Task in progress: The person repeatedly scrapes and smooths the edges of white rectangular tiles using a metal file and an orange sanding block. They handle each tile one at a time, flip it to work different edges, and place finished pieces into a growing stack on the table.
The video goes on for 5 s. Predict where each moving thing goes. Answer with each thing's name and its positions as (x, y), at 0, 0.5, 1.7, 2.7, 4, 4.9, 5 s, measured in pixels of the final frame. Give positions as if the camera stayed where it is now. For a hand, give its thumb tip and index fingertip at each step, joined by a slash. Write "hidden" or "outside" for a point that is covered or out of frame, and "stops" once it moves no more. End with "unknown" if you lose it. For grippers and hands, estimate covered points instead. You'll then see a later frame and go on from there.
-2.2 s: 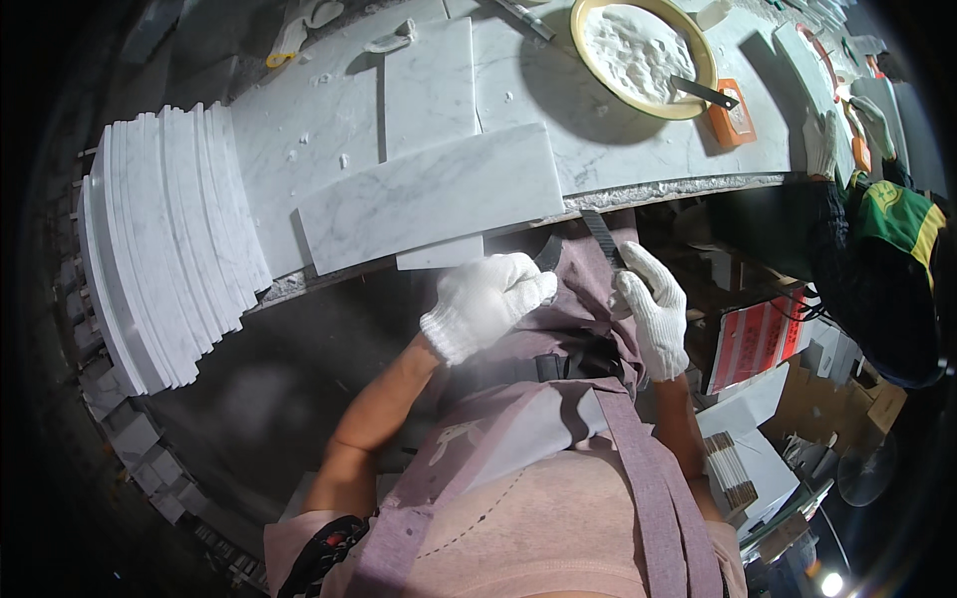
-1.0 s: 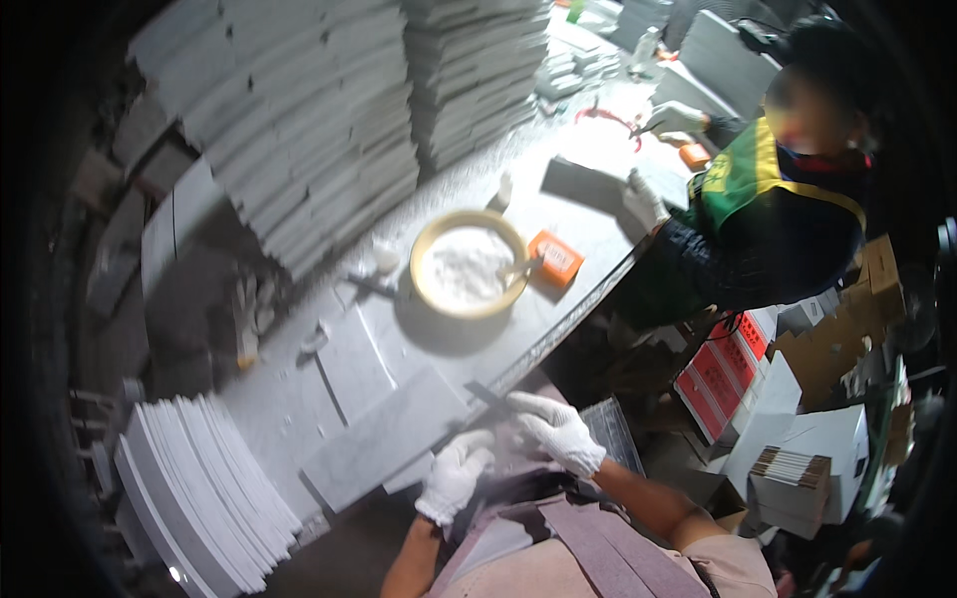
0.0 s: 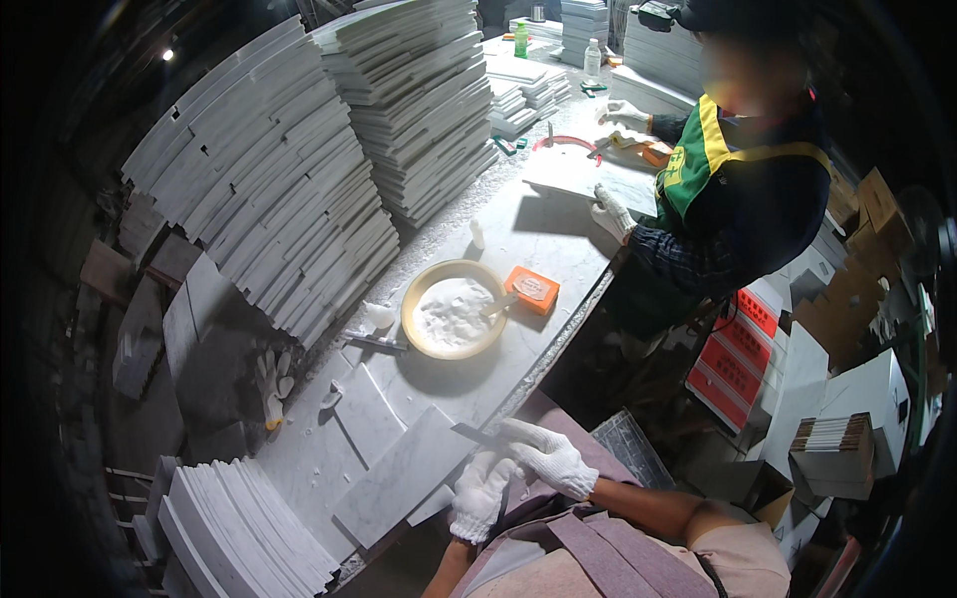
flat metal file: (476, 435) (478, 439) (501, 275) (495, 281) stops
orange sanding block: (531, 290) (531, 290) (531, 290) (528, 288) (543, 437) (568, 436) (562, 442)
white rectangular marble tile: (404, 477) (404, 477) (404, 476) (403, 476) (431, 453) (434, 464) (434, 466)
left hand: (509, 461)/(507, 453) (502, 461)/(505, 459) (448, 483)/(411, 453) (446, 495)/(405, 455) (456, 481)/(445, 433) (447, 436)/(435, 430) (449, 438)/(437, 432)
right hand: (511, 448)/(503, 426) (509, 457)/(498, 435) (516, 270)/(513, 264) (529, 305)/(546, 284) (543, 473)/(533, 464) (582, 445)/(559, 438) (573, 452)/(556, 437)

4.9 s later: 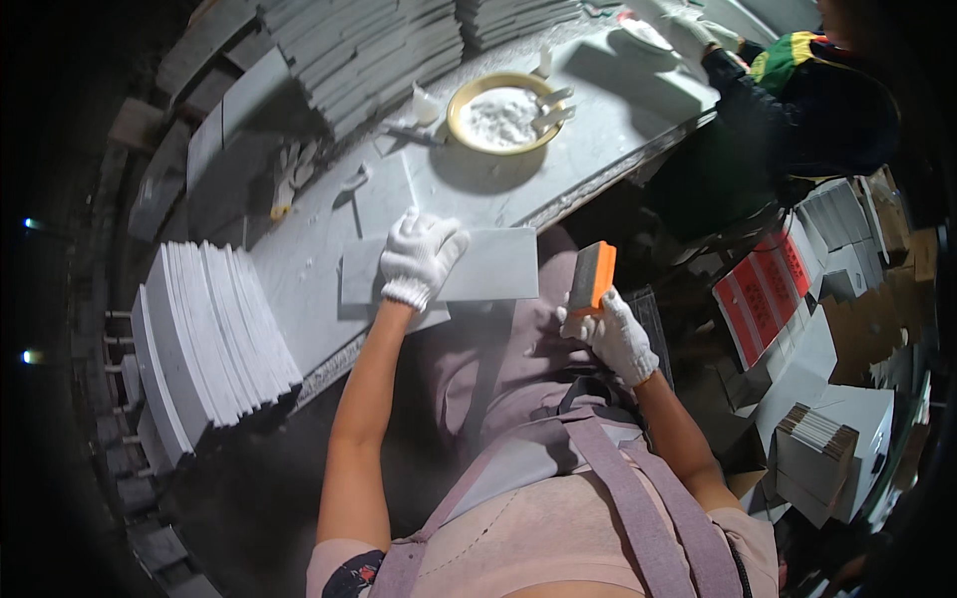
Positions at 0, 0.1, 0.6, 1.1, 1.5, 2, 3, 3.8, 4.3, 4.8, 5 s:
orange sanding block: (592, 278) (583, 283) (558, 289) (550, 260) (545, 276) (551, 266) (608, 240) (502, 188) stops
left hand: (463, 240)/(451, 233) (464, 242)/(452, 235) (454, 236)/(437, 211) (459, 240)/(439, 211) (456, 242)/(440, 210) (457, 244)/(443, 211) (456, 241)/(441, 210) (453, 241)/(437, 208) stops
right hand: (606, 289)/(581, 279) (596, 293)/(577, 278) (560, 304)/(567, 275) (551, 300)/(571, 268) (537, 307)/(562, 259) (544, 316)/(572, 261) (602, 274)/(617, 230) (561, 360)/(548, 342) (538, 289)/(540, 258) (563, 322)/(550, 314) (550, 289)/(530, 279)

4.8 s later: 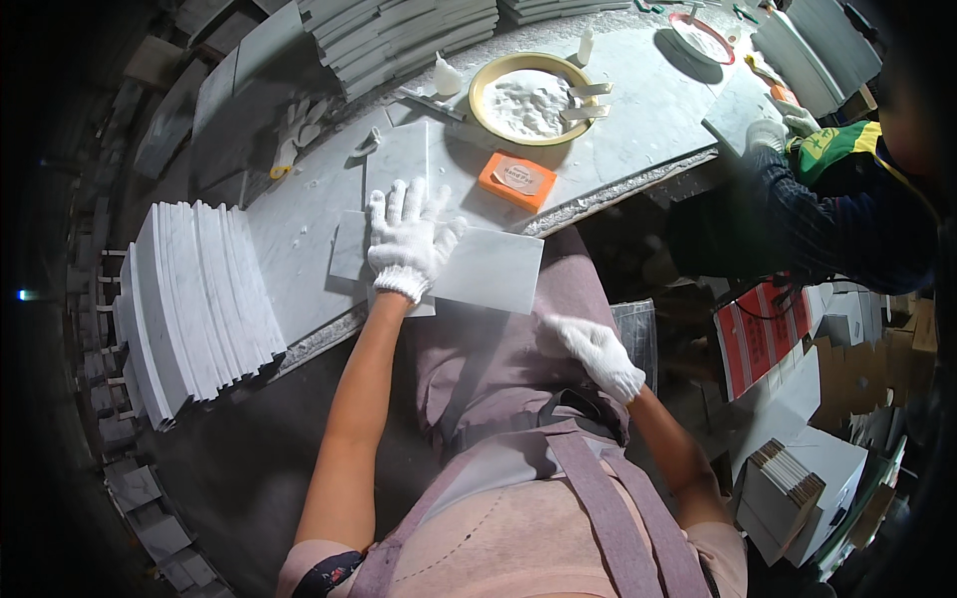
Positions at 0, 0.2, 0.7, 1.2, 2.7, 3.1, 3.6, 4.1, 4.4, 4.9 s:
white rectangular marble tile: (437, 260) (436, 260) (431, 257) (435, 259) (430, 280) (419, 316) (329, 322) (271, 319) (184, 315) (163, 303)
left hand: (454, 225)/(442, 188) (453, 225)/(440, 186) (468, 257)/(451, 215) (543, 381)/(548, 365) (471, 344)/(462, 273) (446, 343)/(443, 277) (297, 335)/(347, 283) (205, 340)/(293, 269) (158, 322)/(187, 275) (168, 281)/(134, 287)
right hand: (558, 332)/(546, 319) (550, 294)/(531, 278) (514, 274)/(494, 283) (514, 281)/(498, 289) (526, 308)/(513, 292) (521, 294)/(511, 286) (575, 238)/(553, 239) (529, 284)/(511, 289) (536, 270)/(520, 274) (545, 266)/(528, 270)

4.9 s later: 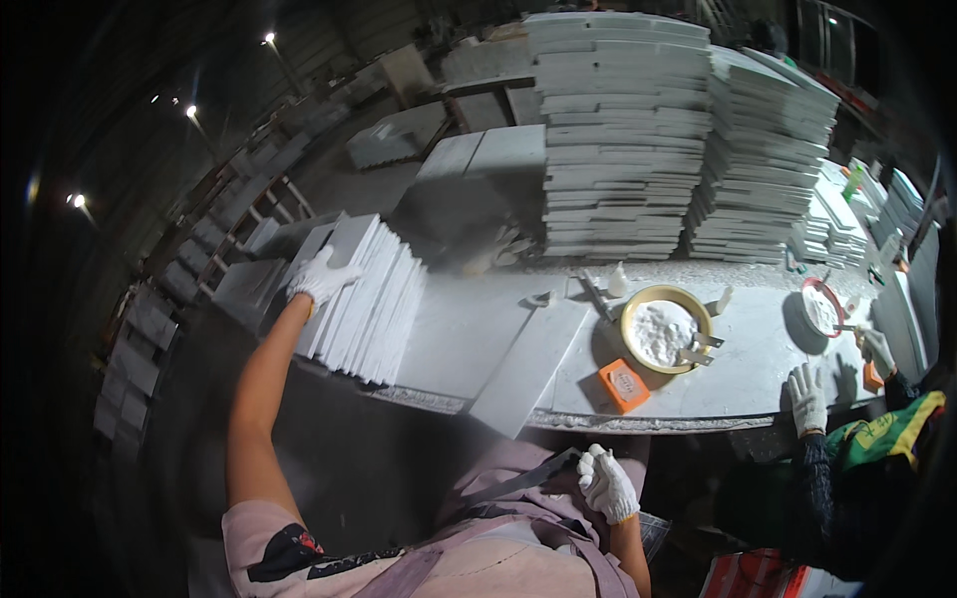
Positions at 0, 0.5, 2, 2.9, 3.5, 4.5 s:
left hand: (355, 274)/(323, 250) (355, 268)/(336, 248) (521, 459)/(534, 431) (502, 439)/(504, 413) (520, 433)/(521, 419) (574, 317)/(573, 289)
right hand: (607, 453)/(594, 450) (602, 453)/(589, 449) (607, 486)/(611, 473) (609, 485)/(614, 472) (608, 481)/(613, 470) (608, 470)/(611, 463)

